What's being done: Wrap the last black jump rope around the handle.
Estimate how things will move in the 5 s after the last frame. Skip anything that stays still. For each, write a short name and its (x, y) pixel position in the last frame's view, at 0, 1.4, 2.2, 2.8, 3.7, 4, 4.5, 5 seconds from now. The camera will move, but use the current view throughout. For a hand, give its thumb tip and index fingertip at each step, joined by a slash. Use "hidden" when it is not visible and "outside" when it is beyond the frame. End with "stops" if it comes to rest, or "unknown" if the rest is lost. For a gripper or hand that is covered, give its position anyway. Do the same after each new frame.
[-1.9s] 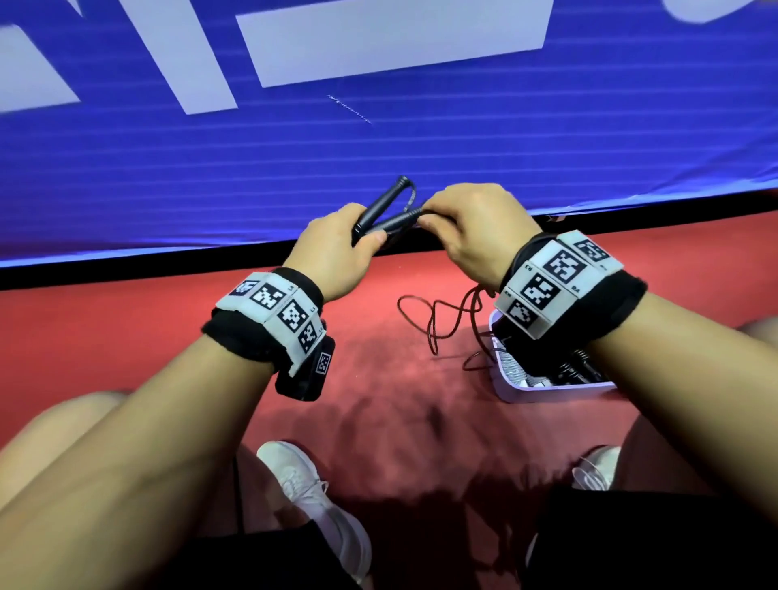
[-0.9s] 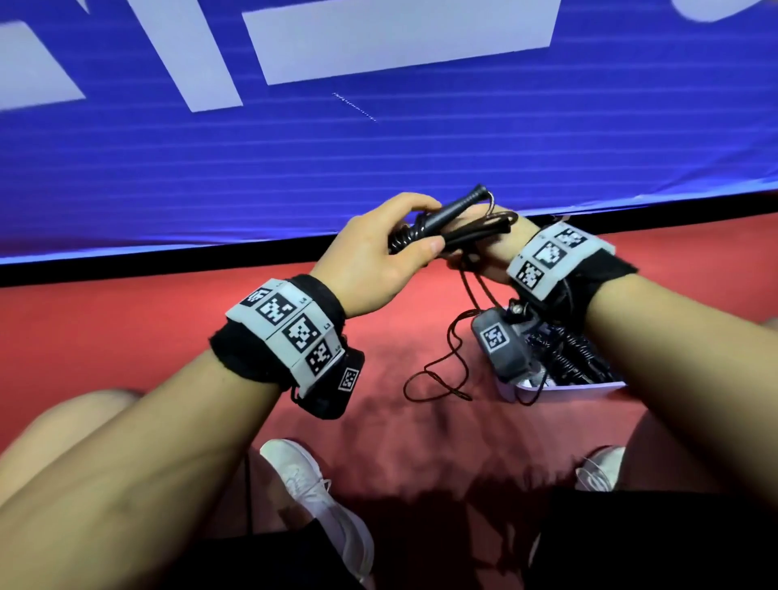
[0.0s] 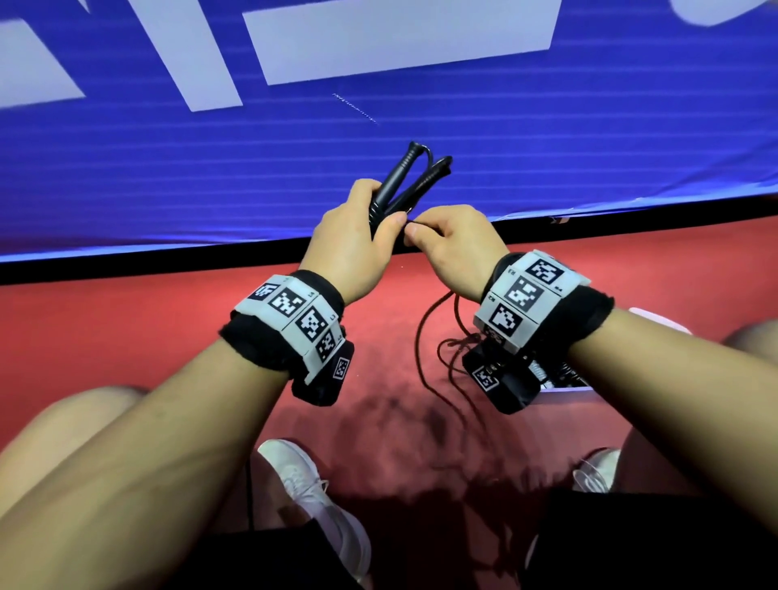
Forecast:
black jump rope: (396, 197) (408, 230) (440, 249) (403, 188) (373, 197) (370, 199) (422, 243) (443, 253)
left hand: (399, 210)/(387, 196) (427, 250)/(390, 240) (450, 264)/(420, 264) (403, 193)/(395, 195) (380, 202)/(367, 191) (373, 205)/(358, 193) (439, 259)/(402, 249) (455, 263)/(446, 227)
right hand: (406, 224)/(408, 252) (419, 218)/(414, 225) (444, 208)/(443, 213) (387, 271)/(376, 257) (406, 227)/(409, 243) (415, 229)/(429, 249) (435, 195)/(432, 220) (434, 208)/(459, 235)

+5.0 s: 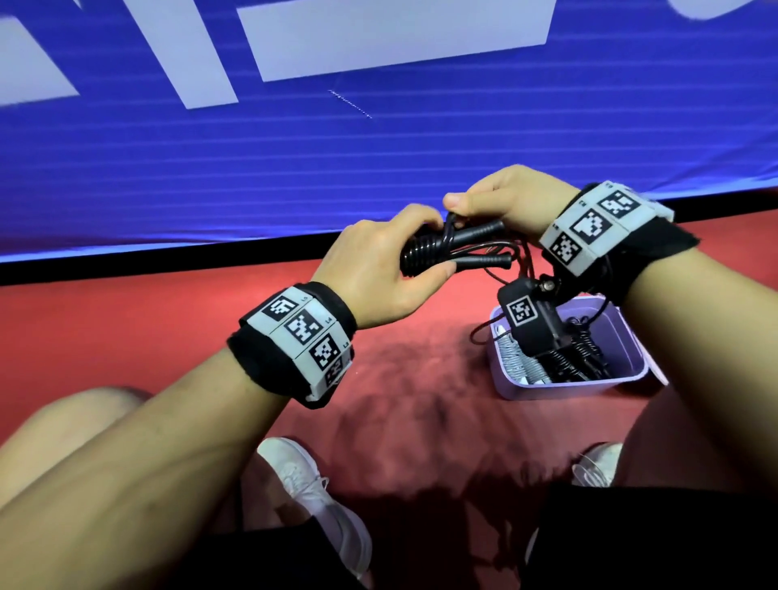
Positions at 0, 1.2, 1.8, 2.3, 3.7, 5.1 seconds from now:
black jump rope: (440, 248) (373, 199) (358, 201) (419, 240) (405, 187) (375, 216)
left hand: (452, 258)/(443, 222) (380, 207)/(362, 189) (364, 211)/(343, 195) (439, 262)/(407, 242) (403, 194)/(405, 194) (383, 228)/(368, 211)
right hand: (431, 204)/(457, 231) (394, 238)/(403, 260) (404, 245)/(408, 263) (437, 185)/(438, 211) (390, 256)/(391, 264) (423, 206)/(427, 227)

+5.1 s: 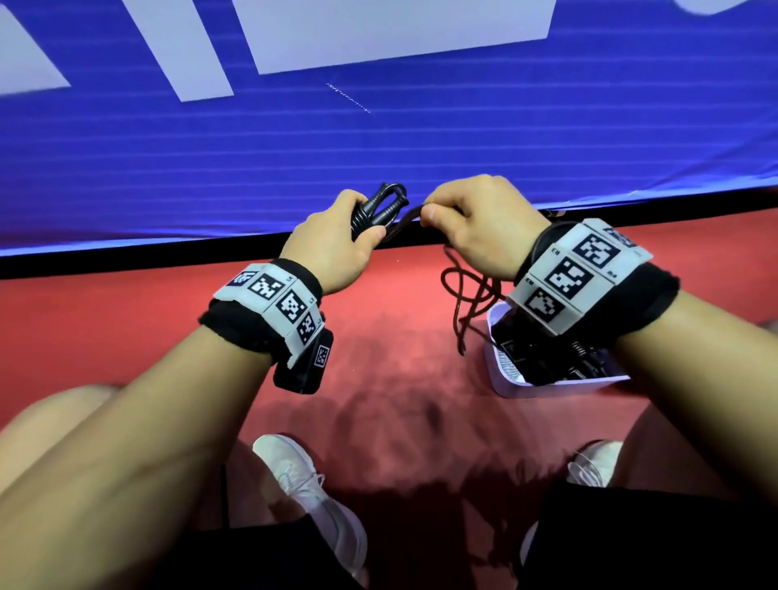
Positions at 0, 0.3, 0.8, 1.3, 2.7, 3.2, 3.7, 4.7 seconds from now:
black jump rope: (372, 213) (417, 238) (426, 250) (426, 243) (368, 202) (373, 208) (354, 207) (424, 246)
left hand: (380, 225)/(365, 208) (416, 244)/(408, 239) (452, 274)/(418, 254) (444, 255)/(438, 213) (394, 208)/(376, 194) (390, 217)/(383, 196) (367, 214)/(352, 200) (439, 258)/(433, 243)
right hand: (420, 203)/(425, 224) (436, 181)/(431, 202) (422, 198)/(429, 220) (426, 228)/(440, 242) (407, 230)/(402, 249) (400, 232)/(401, 259) (405, 242)/(418, 263) (428, 196)/(438, 223)

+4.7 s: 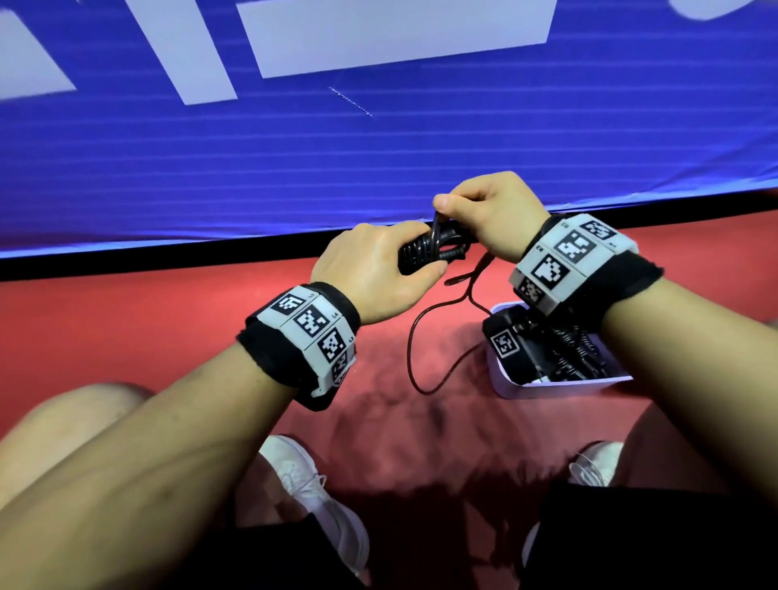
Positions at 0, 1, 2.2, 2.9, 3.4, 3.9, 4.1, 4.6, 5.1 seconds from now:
black jump rope: (427, 247) (386, 202) (368, 218) (424, 249) (399, 214) (315, 155) (307, 174) (266, 201) (279, 184)
left hand: (442, 259)/(435, 244) (403, 203)/(393, 192) (380, 223)/(370, 207) (455, 260)/(437, 245) (429, 214)/(423, 198) (336, 150)/(335, 153) (326, 165)/(319, 176) (280, 195)/(271, 209) (297, 175)/(289, 195)
right hand: (430, 198)/(440, 224) (411, 249)/(419, 261) (425, 240)/(432, 259) (427, 206)/(438, 232) (420, 220)/(423, 249) (418, 291)/(422, 302) (432, 299)/(429, 297) (464, 244)/(478, 260) (516, 254)/(519, 238)

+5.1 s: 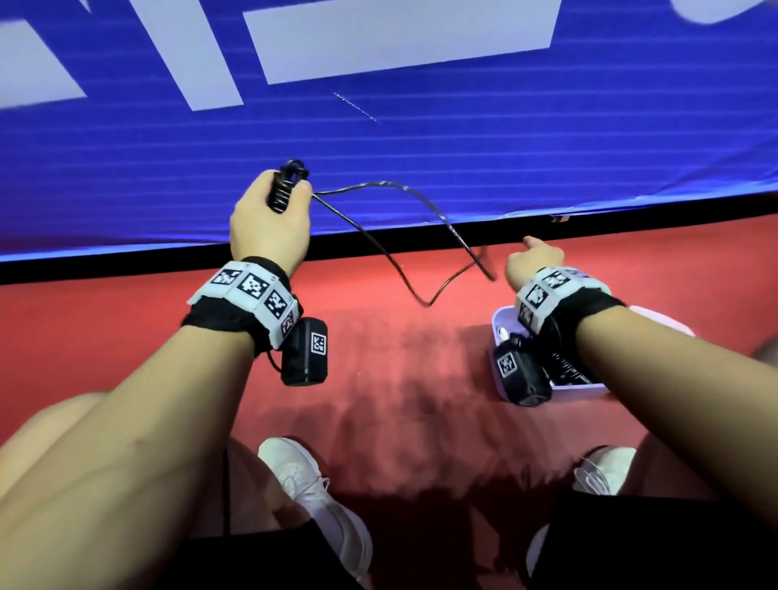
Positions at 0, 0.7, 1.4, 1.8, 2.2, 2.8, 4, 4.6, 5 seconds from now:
black jump rope: (284, 189) (384, 204) (384, 211) (397, 205) (411, 214) (381, 194) (432, 264) (405, 207) (401, 209)
left hand: (301, 180)/(294, 200) (404, 202)/(402, 210) (406, 209)/(398, 188) (413, 200)/(413, 200) (415, 223)/(405, 171) (388, 205)/(375, 168) (458, 270)/(433, 267) (430, 203)/(411, 218) (425, 208)/(411, 203)
right hand: (519, 258)/(523, 242) (415, 242)/(400, 230) (411, 228)/(438, 257) (417, 217)/(446, 256) (438, 210)/(431, 232) (431, 249)/(436, 269) (433, 241)/(431, 252) (429, 241)/(422, 260) (420, 239)/(423, 261)

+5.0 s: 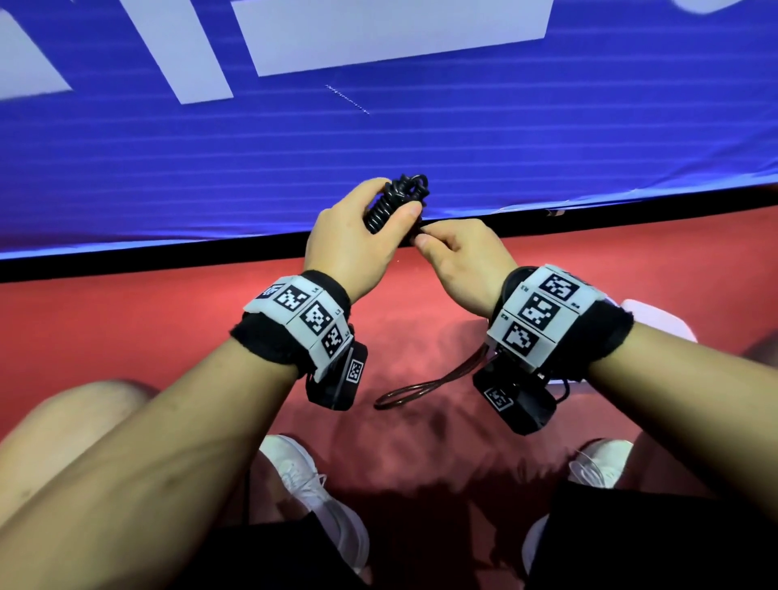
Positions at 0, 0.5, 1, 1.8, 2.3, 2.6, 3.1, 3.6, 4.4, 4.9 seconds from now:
black jump rope: (394, 203) (419, 195) (411, 198) (419, 222) (391, 196) (367, 200) (390, 223) (443, 257) (446, 254) (421, 209)
left hand: (418, 201)/(404, 197) (415, 212)/(414, 172) (413, 200)/(408, 174) (436, 235)/(429, 194) (406, 207)/(389, 185) (382, 212)/(365, 203) (395, 244)/(378, 203) (455, 258)/(439, 257) (470, 275)/(444, 218) (437, 215)/(421, 201)
right hand: (413, 234)/(417, 256) (441, 218)/(460, 237) (430, 225)/(442, 251) (435, 226)/(452, 246) (425, 241)/(426, 257) (439, 243)/(439, 256) (432, 237)/(433, 251) (441, 210)/(443, 231) (434, 207)/(462, 246) (421, 267)/(408, 251)

